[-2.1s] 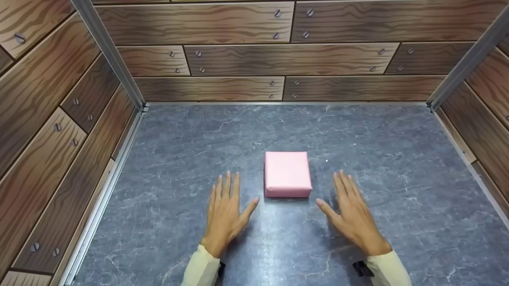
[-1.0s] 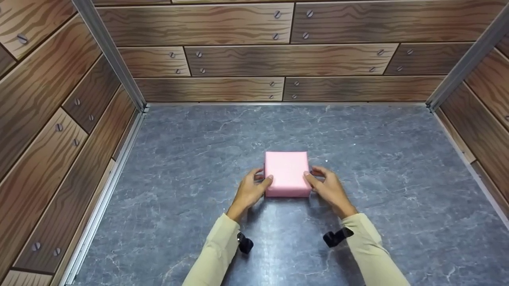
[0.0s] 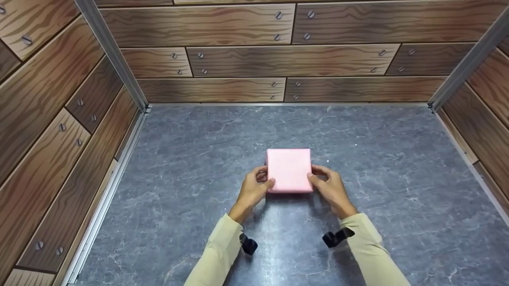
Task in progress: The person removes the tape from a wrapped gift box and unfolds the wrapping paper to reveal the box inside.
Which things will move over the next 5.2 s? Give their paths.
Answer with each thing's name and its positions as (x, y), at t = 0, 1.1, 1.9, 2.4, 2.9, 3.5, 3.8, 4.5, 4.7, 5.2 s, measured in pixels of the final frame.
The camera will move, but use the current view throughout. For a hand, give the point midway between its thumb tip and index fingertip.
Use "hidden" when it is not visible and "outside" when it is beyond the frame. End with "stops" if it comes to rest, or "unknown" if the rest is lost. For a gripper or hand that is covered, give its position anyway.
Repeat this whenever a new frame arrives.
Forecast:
pink wrapping paper: (289, 170) (290, 168) (289, 178) (287, 184) (289, 184) (293, 184) stops
left hand: (278, 177) (273, 166) (273, 170) (278, 182) (282, 189) (297, 181) (302, 184) unknown
right hand: (315, 174) (325, 167) (321, 173) (313, 190) (314, 192) (313, 180) (312, 179) (320, 178) (322, 179) (329, 178)

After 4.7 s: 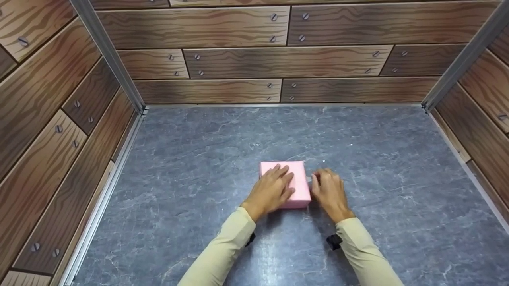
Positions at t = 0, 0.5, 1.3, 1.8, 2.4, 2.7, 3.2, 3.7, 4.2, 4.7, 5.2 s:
left hand: (298, 184) (299, 184) (298, 186) (293, 182) (290, 182) stops
right hand: (318, 178) (325, 177) (304, 199) (306, 194) (304, 192) (305, 184) (304, 182) (304, 181) (298, 179) (303, 178) (314, 176)

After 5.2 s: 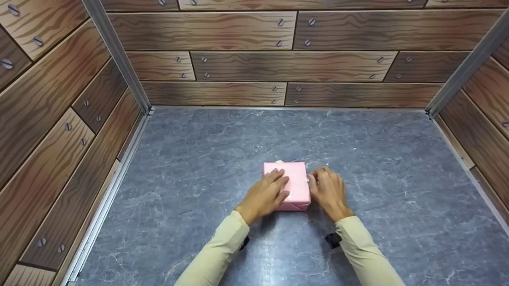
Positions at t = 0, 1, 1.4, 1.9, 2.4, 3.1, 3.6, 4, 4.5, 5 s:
right hand: (317, 179) (325, 182) (325, 183) (326, 184) (328, 185) (318, 186) (306, 203) (308, 200) (306, 195) (305, 191)

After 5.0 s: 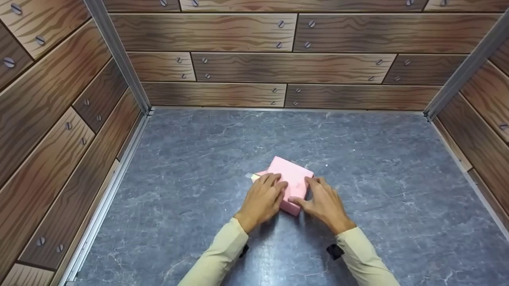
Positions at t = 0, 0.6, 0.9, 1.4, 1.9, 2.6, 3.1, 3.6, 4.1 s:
right hand: (304, 192) (306, 187) (306, 186) (305, 180) (305, 181) (315, 179) (321, 179) (327, 179) (329, 179)

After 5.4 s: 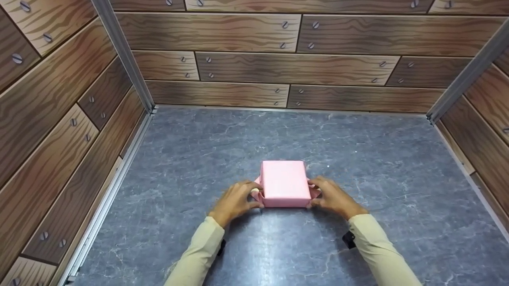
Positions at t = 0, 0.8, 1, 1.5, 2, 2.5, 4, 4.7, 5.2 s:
pink wrapping paper: (285, 184) (285, 183) (285, 184) (285, 184) (283, 175) (283, 169) stops
left hand: (269, 200) (270, 203) (272, 205) (271, 205) (268, 196) (270, 186) (266, 182) stops
right hand: (312, 196) (314, 202) (315, 204) (316, 206) (315, 199) (310, 191) (312, 192) stops

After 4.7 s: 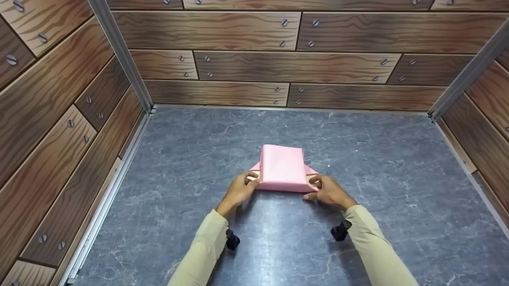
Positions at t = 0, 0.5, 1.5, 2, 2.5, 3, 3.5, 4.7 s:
pink wrapping paper: (283, 168) (284, 169) (284, 178) (285, 192) (288, 201) (287, 202) (287, 201) (287, 196)
left hand: (266, 181) (265, 182) (262, 185) (262, 196) (269, 213) (270, 219) (274, 194) (267, 169)
right hand: (313, 192) (313, 195) (317, 199) (321, 205) (322, 205) (317, 215) (320, 193) (312, 168)

